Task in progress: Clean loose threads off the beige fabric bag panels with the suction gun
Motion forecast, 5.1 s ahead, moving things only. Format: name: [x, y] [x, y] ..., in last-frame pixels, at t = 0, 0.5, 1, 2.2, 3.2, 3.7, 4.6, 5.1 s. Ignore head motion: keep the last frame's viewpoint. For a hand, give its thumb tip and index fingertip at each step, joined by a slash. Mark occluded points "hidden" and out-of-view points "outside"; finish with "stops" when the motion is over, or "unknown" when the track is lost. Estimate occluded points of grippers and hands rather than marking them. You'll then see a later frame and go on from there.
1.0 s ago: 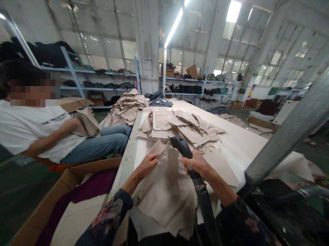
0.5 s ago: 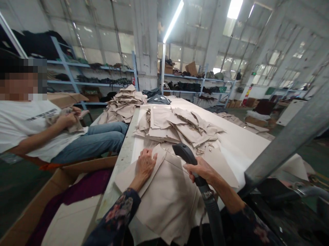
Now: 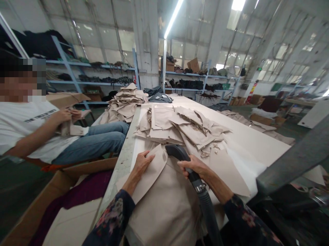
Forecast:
black suction gun with hose: [184, 160] [189, 169] [210, 190] [224, 220] [195, 207] [187, 200] [190, 181] [190, 185]
beige fabric bag panel: [162, 197] [169, 217] outside [140, 195] [137, 190] [136, 189] [135, 188] [140, 196]
left hand: [155, 155]/[155, 154] [161, 163]/[162, 160] [166, 177]/[167, 172] [165, 214]/[169, 207] [163, 211]/[167, 205] [164, 210]/[166, 201] [164, 211]/[168, 203] [145, 160]/[146, 163]
right hand: [179, 163]/[183, 167] [181, 180]/[186, 181] [199, 209]/[200, 201] outside/[224, 243] [194, 232]/[200, 232] [185, 221]/[195, 223] [186, 197]/[191, 200] [190, 204]/[190, 202]

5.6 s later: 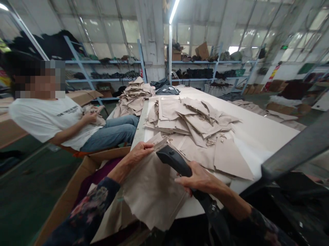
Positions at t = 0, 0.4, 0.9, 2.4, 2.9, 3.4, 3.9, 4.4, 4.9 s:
black suction gun with hose: [179, 164] [187, 152] [181, 163] [213, 164] [201, 169] [191, 164] [173, 158] [174, 156] [199, 165]
beige fabric bag panel: [159, 182] [165, 188] [164, 195] hidden [90, 214] stops
beige fabric bag panel with zipper: [180, 143] [180, 143] [180, 143] [180, 143] [169, 149] [165, 147] [161, 144] [167, 152] [152, 157]
right hand: [176, 180]/[180, 180] [179, 163]/[183, 165] [177, 181]/[180, 179] [209, 178]/[210, 180] [200, 185]/[199, 181] [190, 181]/[190, 178] [169, 171]/[173, 173] [168, 169]/[175, 173] [196, 180]/[201, 182]

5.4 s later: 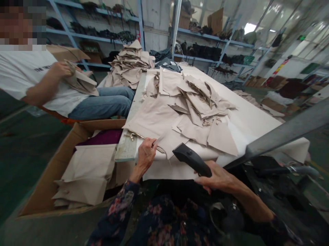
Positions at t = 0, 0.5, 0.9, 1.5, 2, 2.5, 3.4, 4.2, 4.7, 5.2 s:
black suction gun with hose: [195, 162] [180, 161] [195, 146] [211, 145] [218, 149] [203, 155] [202, 150] [203, 158] [195, 140] [192, 136]
beige fabric bag panel with zipper: [153, 125] [153, 125] [154, 126] [170, 103] [180, 112] [181, 116] [182, 117] [178, 116] [186, 113] [189, 117]
left hand: [157, 144]/[159, 141] [155, 144]/[158, 142] [143, 145]/[143, 145] [164, 117]/[162, 116] [176, 138]/[175, 138] [181, 136]/[180, 136] [181, 137]/[179, 133] [175, 131]/[171, 125] [179, 136]/[180, 135] unknown
right hand: [195, 179]/[196, 176] [181, 179]/[185, 177] [193, 161]/[193, 160] [209, 159]/[206, 158] [216, 167]/[212, 164] [203, 170]/[202, 168] [202, 164]/[202, 164] [206, 176]/[203, 171] [194, 159]/[192, 154] [187, 150]/[190, 151]

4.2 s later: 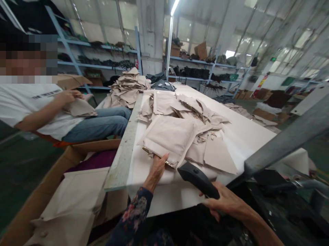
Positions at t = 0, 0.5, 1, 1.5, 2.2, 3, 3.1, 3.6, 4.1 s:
black suction gun with hose: [200, 181] [188, 164] [183, 161] [189, 154] [226, 151] [207, 187] [202, 181] [199, 175] [210, 171]
beige fabric bag panel with zipper: [170, 139] [176, 134] [179, 137] [182, 141] [176, 138] [163, 148] stops
left hand: [170, 152]/[166, 144] [173, 158]/[175, 155] unknown
right hand: [205, 203]/[201, 196] [187, 187]/[185, 180] [178, 178]/[183, 177] [184, 168]/[191, 169] [221, 173]/[214, 169] [208, 209]/[209, 207] [202, 201]/[205, 201] [200, 190]/[204, 193] [211, 187]/[211, 186]

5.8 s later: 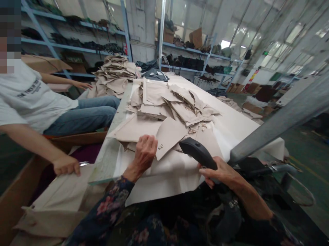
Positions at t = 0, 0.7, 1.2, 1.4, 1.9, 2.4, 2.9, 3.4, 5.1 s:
black suction gun with hose: [201, 154] [177, 160] [168, 153] [177, 156] [166, 153] [179, 148] [174, 150] [189, 153] [197, 161]
left hand: [156, 148]/[158, 150] [158, 167]/[161, 161] [152, 162]/[154, 155] [152, 162]/[154, 155] [152, 162]/[153, 156] [166, 166]/[167, 159] [165, 168]/[163, 159] [163, 167]/[163, 160] unknown
right hand: [199, 170]/[198, 170] [178, 175]/[187, 177] [171, 167]/[179, 168] [182, 170]/[192, 173] [171, 165]/[179, 166] [183, 165]/[193, 168] [181, 162]/[188, 163] [198, 168]/[205, 169] [198, 177]/[199, 176]

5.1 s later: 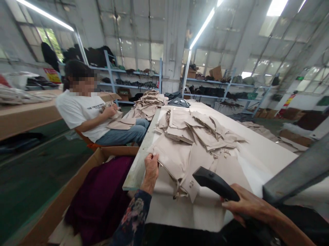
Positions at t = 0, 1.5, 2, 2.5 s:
black suction gun with hose: [218, 185] [178, 156] [194, 165] [168, 167]
beige fabric bag panel with zipper: hidden [173, 173] [176, 167] [178, 163]
right hand: [220, 203]/[222, 203] [175, 170]/[182, 173] [192, 180]/[196, 183] [168, 181]/[174, 182]

